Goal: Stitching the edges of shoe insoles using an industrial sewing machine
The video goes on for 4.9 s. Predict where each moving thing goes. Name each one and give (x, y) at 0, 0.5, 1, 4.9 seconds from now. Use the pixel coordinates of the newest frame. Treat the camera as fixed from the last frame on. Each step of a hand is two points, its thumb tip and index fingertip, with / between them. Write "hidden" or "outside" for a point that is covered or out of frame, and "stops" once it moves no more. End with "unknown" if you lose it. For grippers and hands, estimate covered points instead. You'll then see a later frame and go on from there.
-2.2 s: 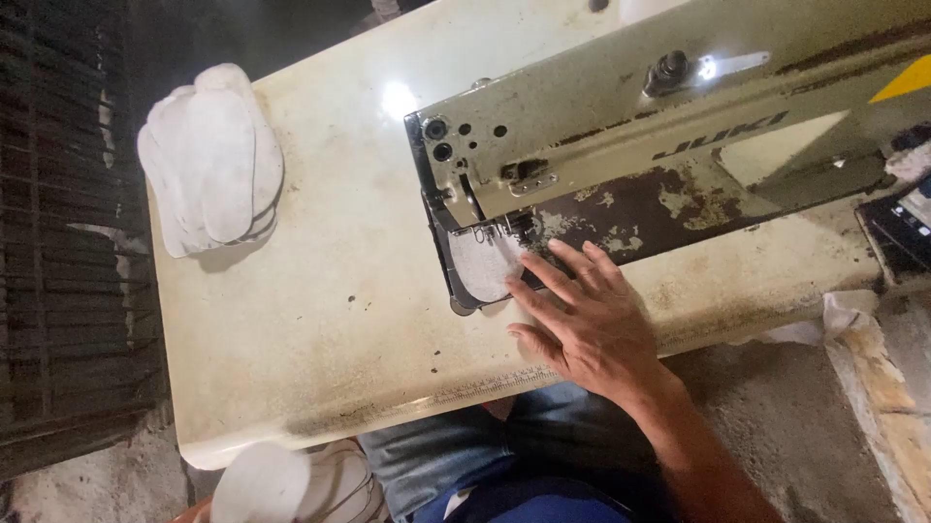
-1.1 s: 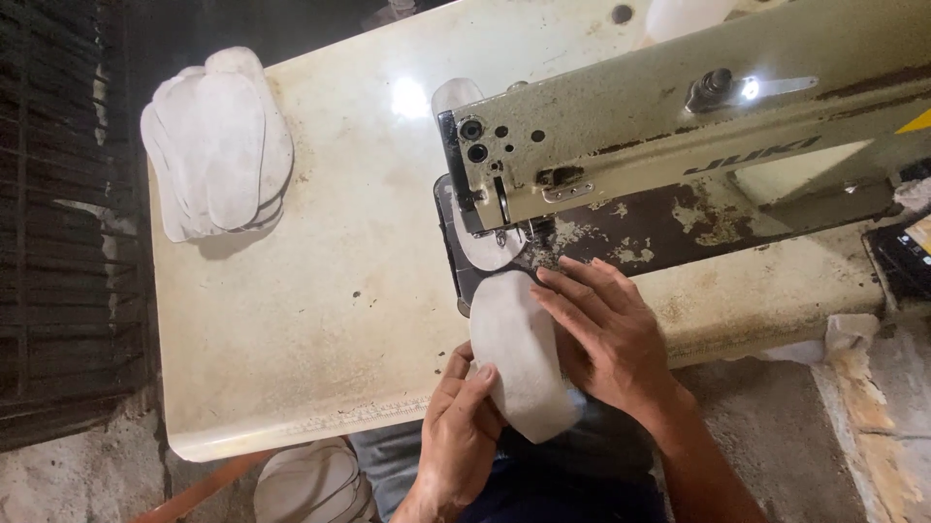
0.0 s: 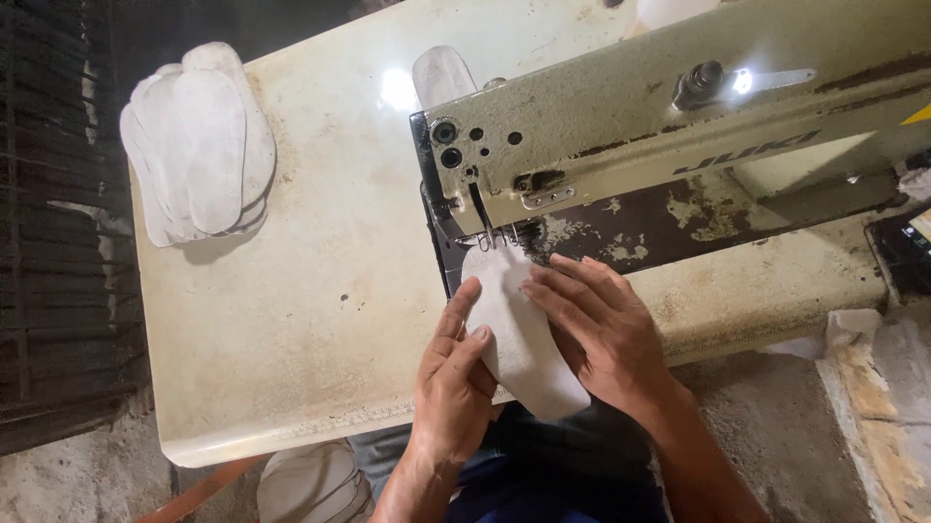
white fabric insole: (519, 331) (524, 333) (513, 325) (499, 265)
left hand: (483, 332)/(480, 284) (488, 318)/(478, 269) (390, 208)/(407, 185) (234, 447)/(236, 438)
right hand: (542, 317)/(528, 285) (534, 372)/(518, 334) (523, 375)/(522, 332) (533, 327)/(521, 313)

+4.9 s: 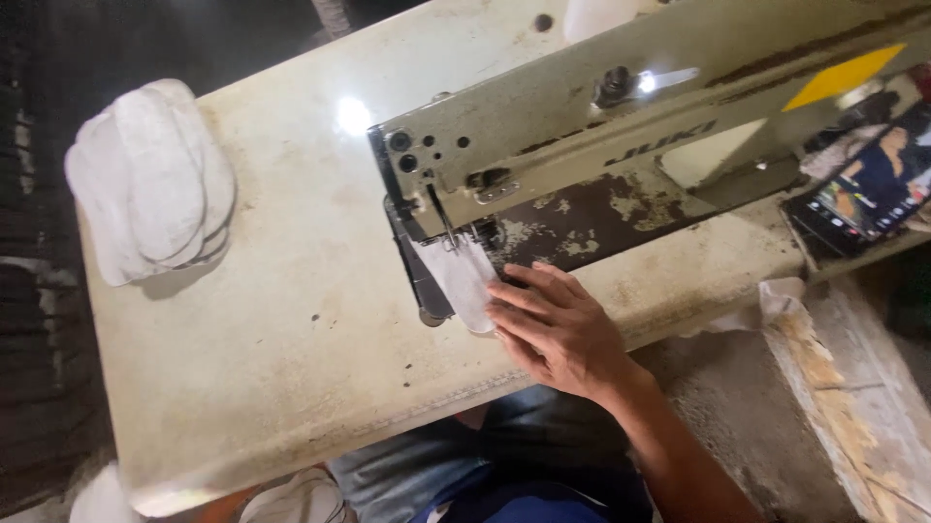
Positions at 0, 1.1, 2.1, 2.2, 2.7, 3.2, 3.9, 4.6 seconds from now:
white fabric insole: hidden (453, 398) (494, 397) (496, 393) (501, 383) (502, 375) (494, 355) (485, 330)
left hand: (204, 494)/(205, 484) (437, 426)/(433, 392) (471, 417)/(471, 374) (472, 413)/(468, 367) (476, 403)/(472, 356) (474, 396)/(472, 351) (469, 369)/(466, 326) (400, 324)/(403, 301)
right hand: (497, 328)/(485, 316) (496, 327)/(485, 294) (506, 337)/(492, 295) (507, 335)/(492, 295) (500, 340)/(491, 294) (501, 339)/(491, 295) (501, 342)/(493, 294) (516, 321)/(493, 308)

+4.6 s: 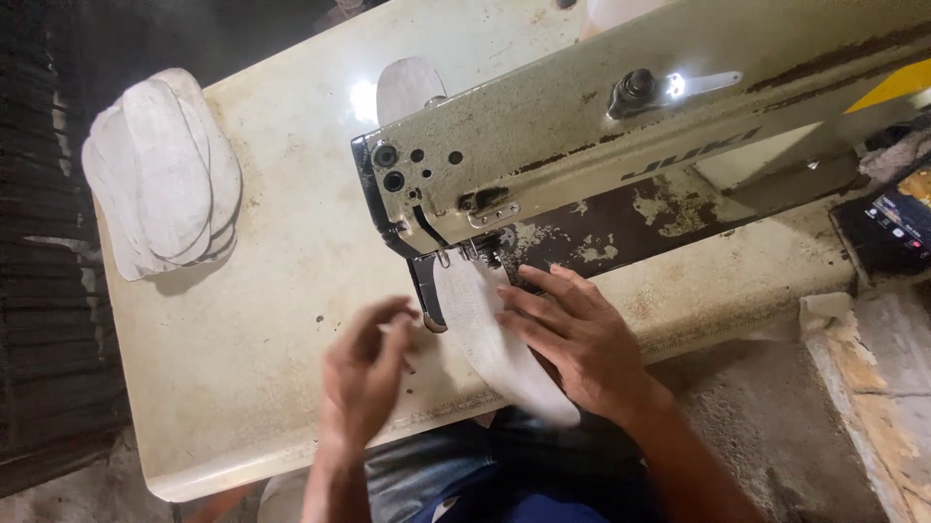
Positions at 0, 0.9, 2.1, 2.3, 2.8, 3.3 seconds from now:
white fabric insole: (412, 90) (413, 89) (334, 150) (314, 170) (144, 187) (144, 187)
white fabric insole: (492, 337) (488, 323) (482, 327) (478, 326) (468, 311) (454, 290)
left hand: (405, 327)/(409, 302) (368, 154)/(353, 169) (308, 195)/(303, 158) (295, 206)/(291, 167) (122, 209)/(67, 173) outside
right hand: (524, 329)/(501, 315) (497, 378)/(493, 313) (499, 375)/(487, 318) (514, 362)/(488, 327) (517, 356)/(476, 333) (506, 357)/(476, 338)

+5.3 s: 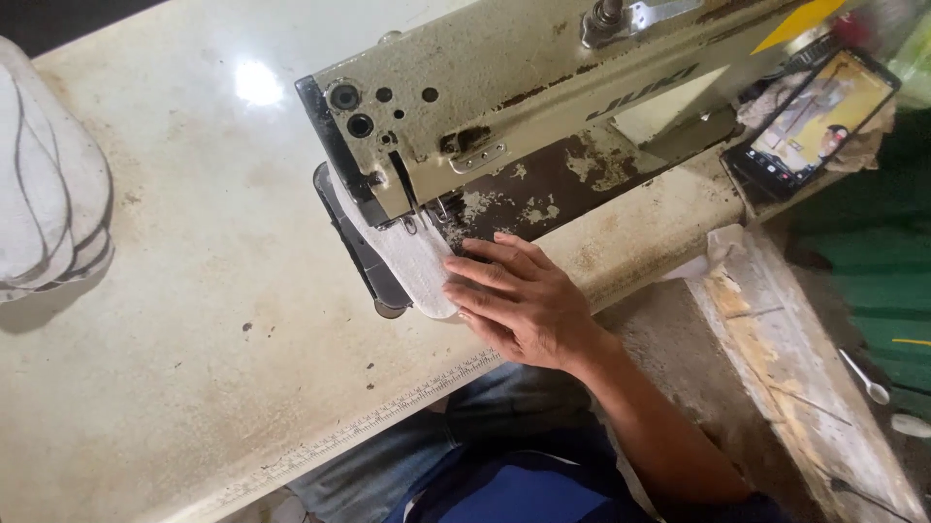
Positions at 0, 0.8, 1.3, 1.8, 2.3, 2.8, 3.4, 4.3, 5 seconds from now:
white fabric insole: (407, 254) (418, 255) (419, 250) (407, 238) (407, 238) (407, 238) (407, 238) (335, 46) (301, 56)
white fabric insole: hidden (322, 435) (430, 392) (451, 381) (461, 376) (467, 368) (456, 335) (451, 315) (444, 301)
right hand: (462, 309)/(444, 297) (463, 313)/(448, 281) (464, 307)/(454, 279) (472, 305)/(453, 274) (467, 312)/(456, 274) (473, 308)/(456, 269) (481, 321)/(462, 269) (479, 331)/(463, 310) (478, 329)/(460, 308)

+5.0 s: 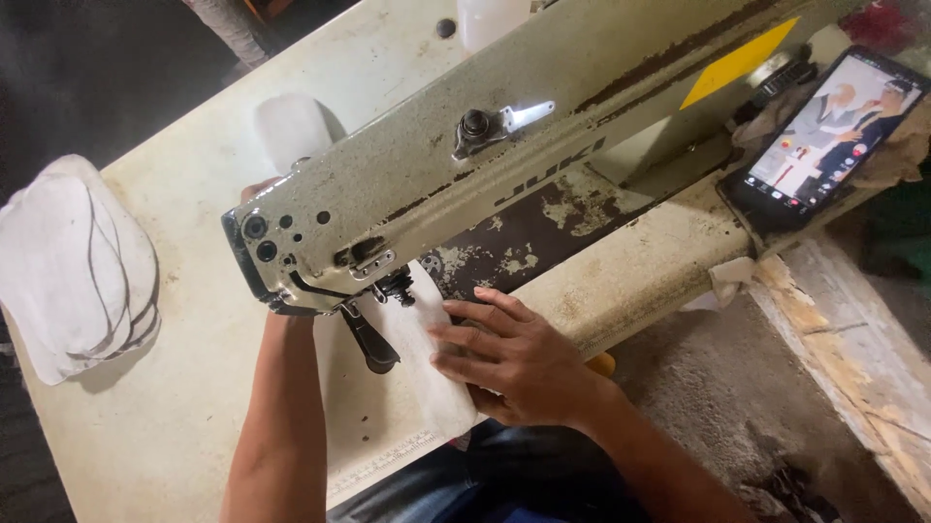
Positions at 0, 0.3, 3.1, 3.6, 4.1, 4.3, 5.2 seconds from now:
white fabric insole: (295, 142) (169, 170) hidden (22, 302) stops
white fabric insole: (431, 353) (399, 357) (269, 330) stops
white fabric insole: hidden hidden hidden outside (413, 423) (440, 434) (434, 383)
left hand: (291, 193)/(282, 193) (138, 229)/(144, 214) outside outside (390, 454)/(389, 403) (414, 442)/(411, 393) (381, 385)/(376, 339)
right hand: (459, 383)/(438, 364) (451, 381)/(429, 367) (449, 369)/(447, 332) unknown

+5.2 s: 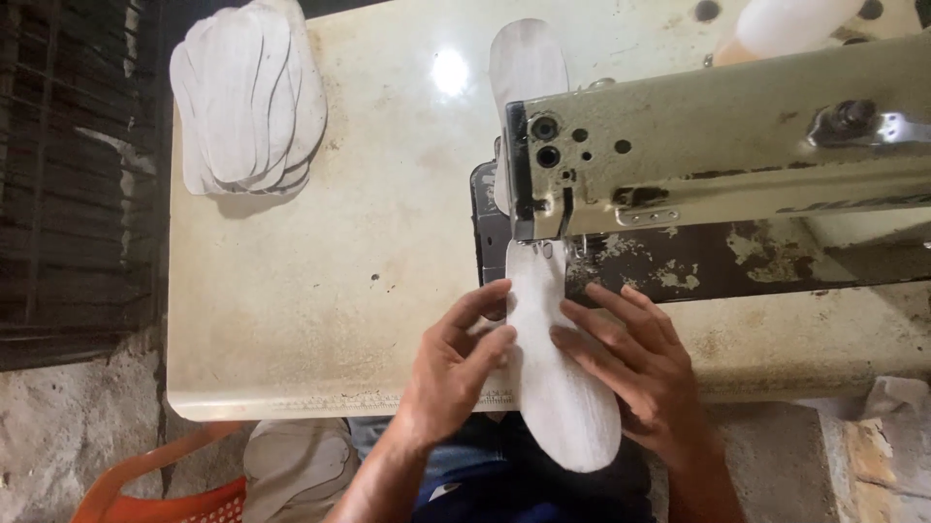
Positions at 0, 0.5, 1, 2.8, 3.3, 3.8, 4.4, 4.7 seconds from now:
white fabric insole: (524, 84) (523, 86) (478, 64) (275, 82) stops
white fabric insole: (556, 353) (538, 337) (530, 320) hidden hidden (516, 194) stops
white fabric insole: hidden hidden hidden hidden hidden (441, 435) (537, 365) (546, 361)
left hand: (510, 332)/(512, 286) (499, 162)/(474, 103) (449, 108)/(450, 103) (323, 466)/(321, 467) (305, 498)/(293, 492) (441, 448)/(435, 406) (522, 357)/(529, 344) (530, 362)/(536, 328)
right hand: (563, 389)/(557, 331) (563, 367)/(544, 338) (569, 369)/(541, 337) unknown

